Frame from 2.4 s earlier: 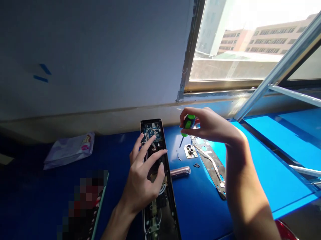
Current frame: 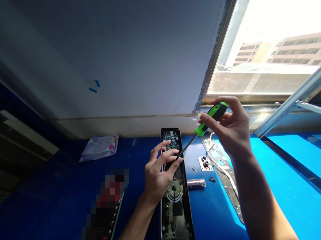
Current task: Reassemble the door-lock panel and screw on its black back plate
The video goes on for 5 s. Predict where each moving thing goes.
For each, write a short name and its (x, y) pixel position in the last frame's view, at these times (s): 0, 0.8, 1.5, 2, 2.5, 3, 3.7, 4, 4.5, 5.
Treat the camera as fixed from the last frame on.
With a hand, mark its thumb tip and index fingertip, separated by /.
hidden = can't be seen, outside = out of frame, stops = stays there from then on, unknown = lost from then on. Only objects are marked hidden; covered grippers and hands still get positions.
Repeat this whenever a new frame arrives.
green and black screwdriver: (205, 126) (195, 128) (187, 131) (186, 134) (187, 134) (187, 132) (189, 133) (189, 135) (187, 131) (188, 131)
left hand: (179, 159)/(178, 154) (181, 159)/(177, 148) (181, 158)/(178, 148) (180, 158)/(174, 141) stops
right hand: (198, 119)/(212, 106) (191, 136)/(192, 112) (182, 138)/(178, 118) (187, 133)/(181, 120) (190, 131)/(185, 117) (197, 125)/(187, 110) (192, 127)/(188, 112) (190, 130)/(189, 116) (193, 129)/(188, 110) (196, 128)/(185, 112)

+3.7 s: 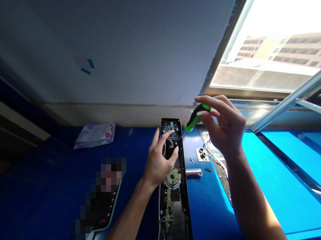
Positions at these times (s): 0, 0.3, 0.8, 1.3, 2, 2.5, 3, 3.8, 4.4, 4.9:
green and black screwdriver: (193, 121) (194, 124) (192, 119) (193, 120) (191, 124) (205, 121) (193, 127) (198, 135) (200, 136) (201, 136)
left hand: (175, 147)/(174, 132) (175, 147)/(174, 132) (175, 147)/(175, 132) (175, 147)/(174, 133) (171, 149)/(174, 134) (170, 152)/(177, 139) (171, 155)/(180, 145) (170, 154)/(180, 145) (171, 154)/(180, 145) (172, 152)/(180, 146)
right hand: (197, 116)/(195, 99) (195, 118)/(196, 103) (199, 117)/(195, 96) (202, 116)/(192, 98) (191, 125)/(184, 108) (196, 127)/(201, 104) (188, 132)/(189, 115) (190, 129)/(191, 127) (197, 135)/(187, 124) (198, 134)/(189, 125)

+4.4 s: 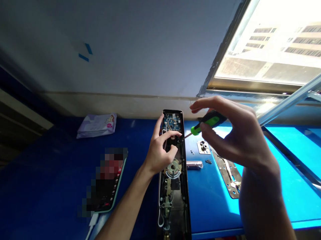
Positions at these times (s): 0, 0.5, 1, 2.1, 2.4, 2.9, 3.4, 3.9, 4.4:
green and black screwdriver: (203, 125) (204, 125) (206, 126) (205, 121) (197, 123) (196, 126) (187, 128) (186, 126) (181, 129)
right hand: (199, 123)/(190, 112) (201, 123)/(192, 113) (200, 124)/(192, 111) (203, 123)/(193, 105) (195, 128)/(190, 119) (191, 128)/(187, 117) (188, 137)/(178, 121) (188, 133)/(177, 117) (188, 136)/(170, 120)

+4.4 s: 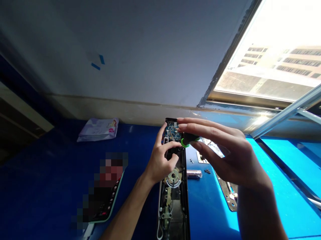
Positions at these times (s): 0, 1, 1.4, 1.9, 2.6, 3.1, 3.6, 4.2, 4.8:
green and black screwdriver: (188, 139) (193, 134) (192, 133) (195, 134) (195, 131) (198, 133) (196, 131) (220, 130) (202, 135)
right hand: (192, 145)/(178, 130) (194, 138)/(190, 118) (197, 133)/(187, 115) (197, 136)/(194, 117) (202, 132)/(195, 111) (195, 135)/(195, 117) (196, 133)/(193, 113) (214, 129)/(215, 115) (198, 135)/(198, 132)

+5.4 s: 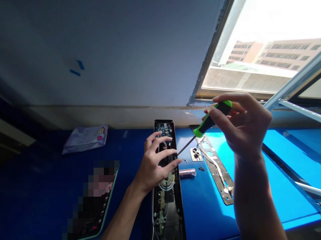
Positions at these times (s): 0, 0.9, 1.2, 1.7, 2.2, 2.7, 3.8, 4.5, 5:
green and black screwdriver: (206, 125) (201, 126) (194, 128) (196, 119) (171, 133) (165, 134) (161, 135) (162, 135) (164, 131)
left hand: (178, 157)/(177, 154) (173, 153)/(177, 155) (171, 151)/(175, 152) (158, 147)/(156, 128) (160, 148)/(156, 130) (159, 147)/(156, 131) (158, 146)/(156, 131) stops
right hand: (207, 113)/(212, 104) (201, 122)/(207, 106) (194, 138)/(197, 105) (192, 132)/(208, 98) (172, 143)/(167, 116) (167, 142)/(159, 118) (167, 144)/(153, 120) (160, 142)/(155, 119) (172, 128)/(160, 109)

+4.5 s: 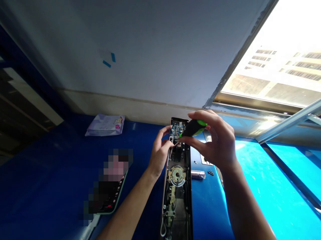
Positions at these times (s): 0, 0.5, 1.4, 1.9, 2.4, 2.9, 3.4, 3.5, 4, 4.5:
green and black screwdriver: (189, 131) (192, 128) (191, 126) (192, 124) (191, 126) (193, 124) (190, 122) stops
left hand: (173, 143)/(172, 128) (172, 141)/(174, 128) (168, 134)/(172, 126) (167, 134)/(171, 128) stops
right hand: (183, 138)/(186, 114) (199, 126)/(193, 106) (197, 127)/(191, 106) (201, 125)/(191, 105) (194, 128)/(193, 107) (192, 128)/(194, 107) (195, 124)/(187, 102) (192, 127)/(186, 105) (186, 128)/(187, 108) (187, 127)/(184, 108)

